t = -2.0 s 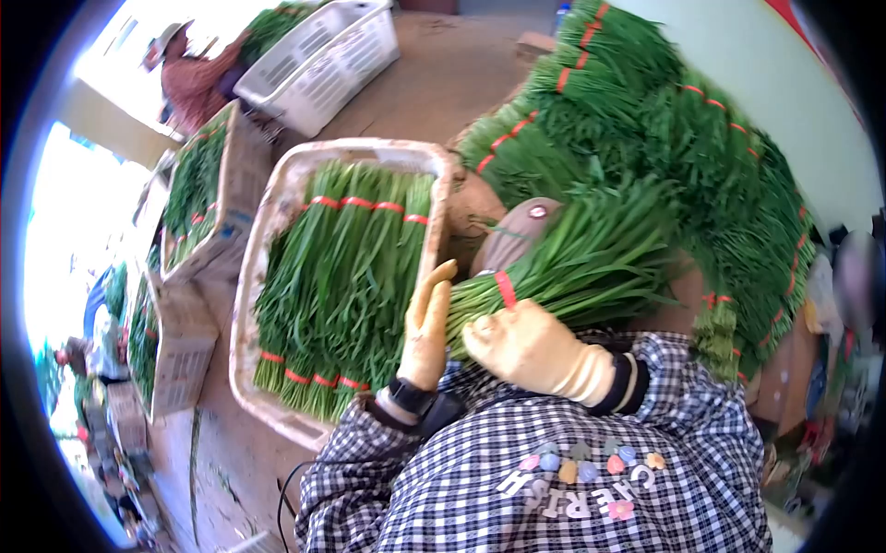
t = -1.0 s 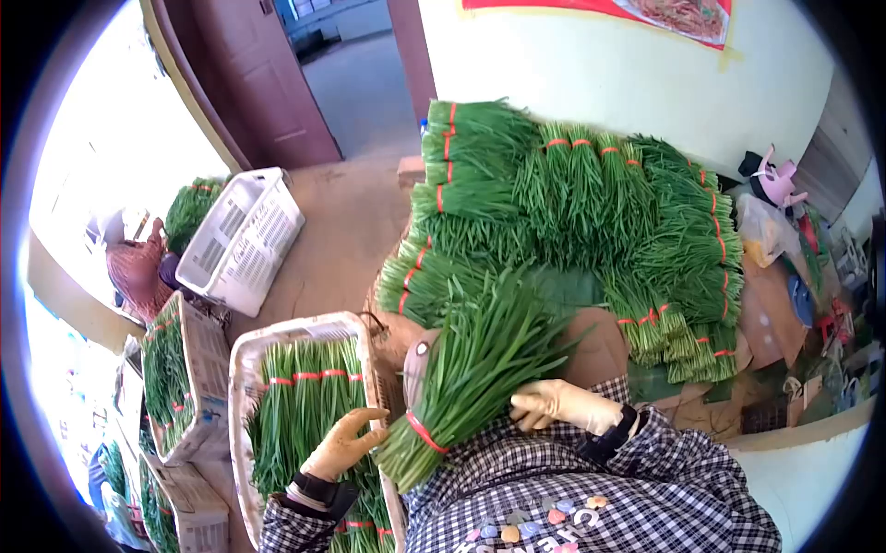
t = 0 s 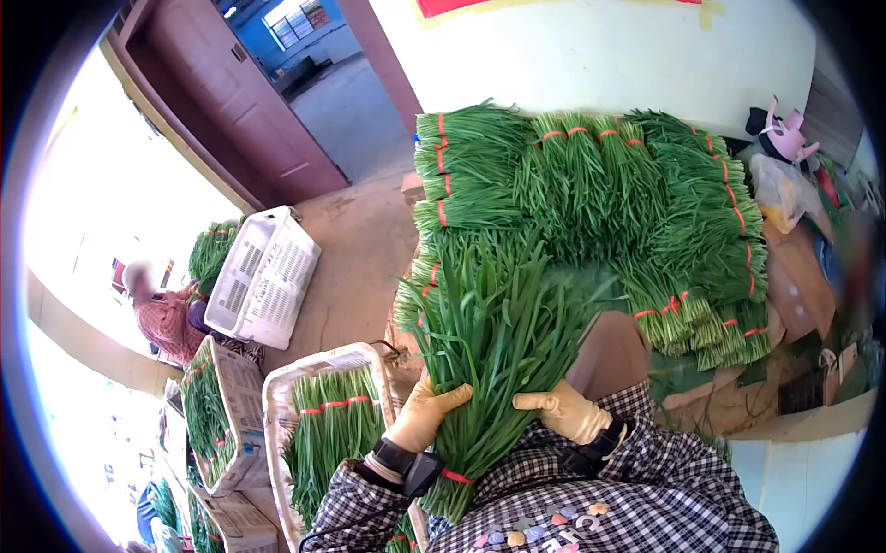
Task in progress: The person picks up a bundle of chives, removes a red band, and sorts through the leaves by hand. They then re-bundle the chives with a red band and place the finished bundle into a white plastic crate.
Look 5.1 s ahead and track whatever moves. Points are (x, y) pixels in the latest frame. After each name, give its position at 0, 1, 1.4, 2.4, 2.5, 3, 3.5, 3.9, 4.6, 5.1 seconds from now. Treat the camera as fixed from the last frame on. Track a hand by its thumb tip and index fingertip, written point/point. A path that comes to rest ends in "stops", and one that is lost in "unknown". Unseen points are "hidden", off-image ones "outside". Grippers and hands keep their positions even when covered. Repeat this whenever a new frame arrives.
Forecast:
chive bundle with red band: (490, 371) (507, 372) (508, 371) (505, 380) (503, 381) (505, 381) (499, 394) (504, 388) (497, 397) (498, 372)
single chive leaf: hidden hidden hidden hidden hidden hidden (530, 364) (538, 384) (654, 357) hidden
left hand: (467, 381)/(471, 369) (491, 398)/(490, 369) (475, 390)/(476, 375) (496, 408)/(494, 378) (497, 408)/(496, 379) (497, 407)/(494, 377) (486, 435)/(447, 388) (485, 433)/(452, 391) (474, 438)/(448, 398) (455, 452)/(436, 407)
right hand: (534, 393)/(506, 395) (506, 392)/(511, 366) (504, 398)/(506, 372) (549, 305)/(546, 305) (536, 314)/(541, 322) (528, 319)/(532, 328) (550, 323)/(547, 330) (567, 342)/(560, 350) (705, 301)/(696, 304) (537, 385)/(524, 380)

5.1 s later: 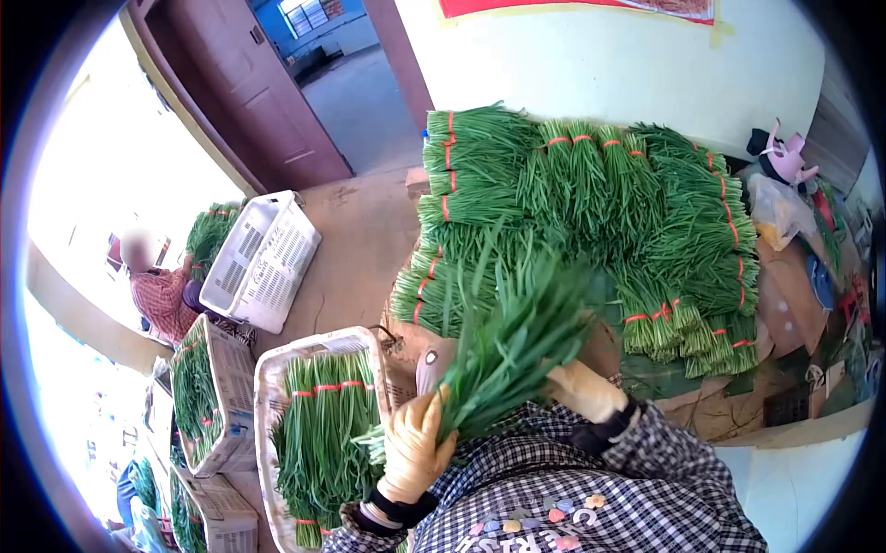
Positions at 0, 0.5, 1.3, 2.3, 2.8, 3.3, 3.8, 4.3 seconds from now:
chive bundle with red band: (498, 357) (492, 366) (467, 392) (281, 414) (222, 442) (292, 427) (279, 421) (289, 418)
left hand: (452, 433)/(438, 385) (457, 393)/(452, 368) (402, 469)/(371, 418) (330, 443)/(261, 388) (218, 453)/(204, 428) (291, 418)/(261, 404) stops
right hand: (535, 372)/(521, 368) (527, 380)/(513, 372) (573, 318)/(569, 306) (236, 426)/(235, 368) (315, 395)/(321, 381) (343, 410)/(344, 402) (271, 411)/(256, 402) (272, 402)/(270, 388)

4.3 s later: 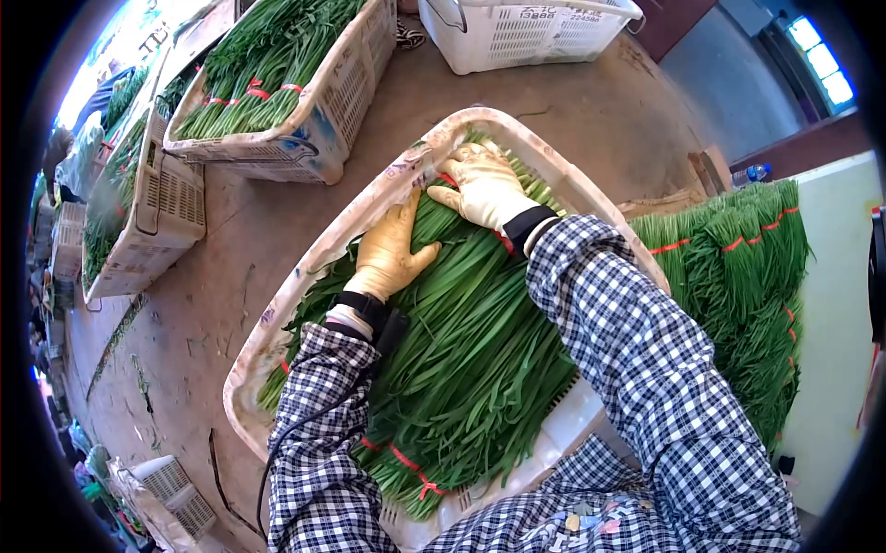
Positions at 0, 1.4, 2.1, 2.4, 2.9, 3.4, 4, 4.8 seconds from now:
chive bundle with red band: (422, 228) (398, 247) stops
chive bundle with red band: hidden (657, 296) (657, 296) (657, 296) (643, 284) (672, 299) (748, 404) (760, 388)
left hand: (435, 245)/(412, 179) (435, 318)/(417, 267) (666, 356)/(694, 314) (663, 327)/(686, 287) (661, 321)/(676, 288) (664, 320)/(683, 290) (759, 387)/(749, 403) (759, 451)/(757, 424)
right hand: (433, 190)/(441, 159) (739, 450)/(752, 428) (691, 343)/(690, 327) (664, 296)/(667, 284) (643, 251)/(663, 237) (670, 270)/(690, 254) (762, 444)/(797, 433) (780, 442)/(791, 418)

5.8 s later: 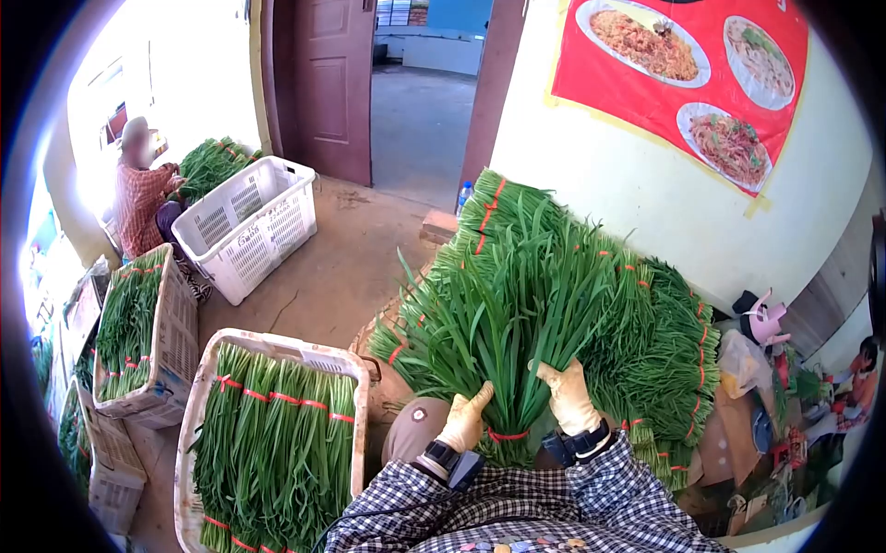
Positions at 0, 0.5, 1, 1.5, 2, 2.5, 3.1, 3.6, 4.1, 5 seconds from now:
chive bundle with red band: (508, 346) (513, 354) (541, 344) (564, 347) (550, 357) (529, 356) (523, 355) (511, 386) (530, 387) (569, 373)
single chive leaf: hidden hidden hidden hidden hidden (570, 384) (578, 375) (630, 425) hidden hidden
left hand: (489, 380)/(495, 375) (494, 398)/(493, 383) (511, 405)/(496, 358) (529, 418)/(525, 381) (538, 416)/(542, 399) (529, 408)/(530, 393) (519, 401)/(519, 389) (497, 388)/(508, 401) (509, 385)/(514, 388) (550, 404)/(545, 389)
right hand: (541, 357)/(535, 353) (537, 372)/(540, 361) (575, 363)/(565, 351) (607, 349)/(581, 338) (598, 351)/(579, 342) (569, 371)/(568, 366) (575, 371)/(574, 371) (626, 438)/(624, 437) (643, 517)/(644, 513) (579, 391)/(584, 371)

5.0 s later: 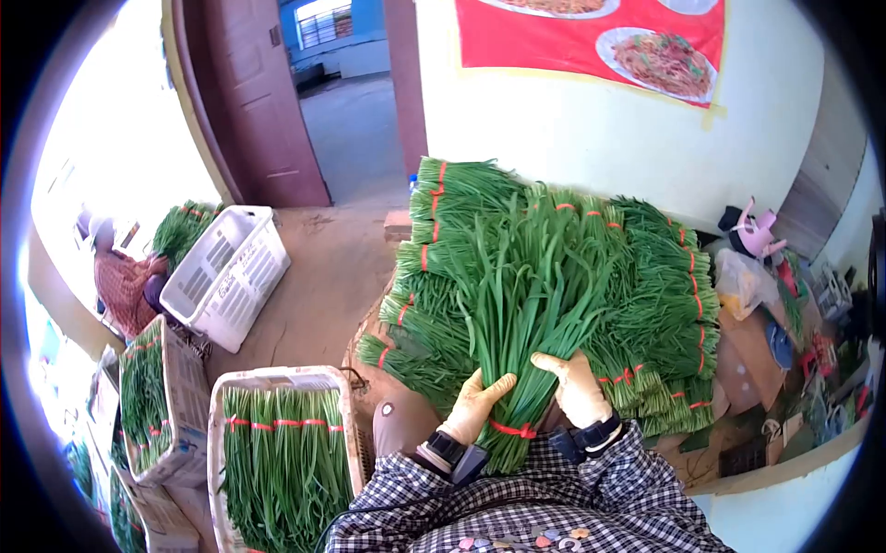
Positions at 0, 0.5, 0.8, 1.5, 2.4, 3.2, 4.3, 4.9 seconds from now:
chive bundle with red band: (523, 339) (384, 375) (250, 458) (353, 527) (331, 502) stops
chive bundle with red band: (418, 371) (418, 371) hidden hidden (411, 365) (428, 342) (477, 351) (473, 363)
left hand: (511, 374)/(508, 360) (400, 433)/(399, 394) (275, 510)/(265, 481) outside (357, 368)/(347, 342) (360, 370)/(358, 349) (491, 379)/(480, 375) (458, 362)/(506, 370)
right hand: (536, 355)/(541, 333) (487, 352)/(475, 327) (450, 387)/(435, 372) (416, 403)/(410, 399) (423, 373)/(433, 358) (429, 331)/(427, 330) (483, 405)/(515, 365) (507, 392)/(495, 399)

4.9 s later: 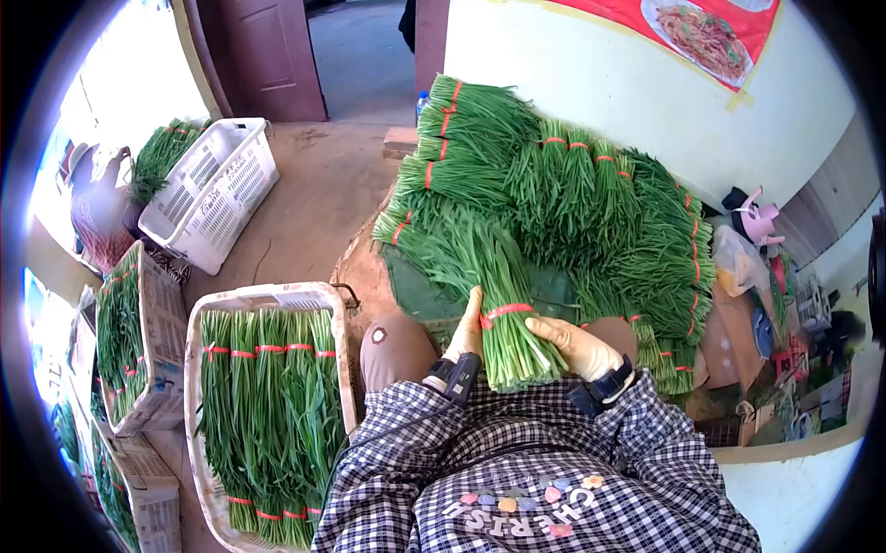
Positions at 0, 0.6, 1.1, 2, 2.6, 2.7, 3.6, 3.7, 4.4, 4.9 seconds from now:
chive bundle with red band: (491, 283) (473, 282) (465, 281) (478, 246) (470, 260) (475, 261) (587, 307) stops
left hand: (473, 282)/(520, 296) (472, 287)/(498, 287) (463, 288)/(478, 282) (474, 299)/(475, 285) (491, 299)/(475, 274) (485, 298)/(478, 281) (563, 301)/(566, 299) (567, 302)/(570, 300) (572, 307)/(576, 304) (570, 310)/(574, 306)
right hand: (534, 317)/(514, 325) (505, 353)/(506, 337) (511, 382)/(515, 376) (495, 273)/(497, 260) (487, 270)/(506, 225) (497, 265)/(504, 239) (652, 356)/(648, 357) (679, 336)/(676, 329) (634, 308)/(630, 303) (621, 347)/(620, 334)

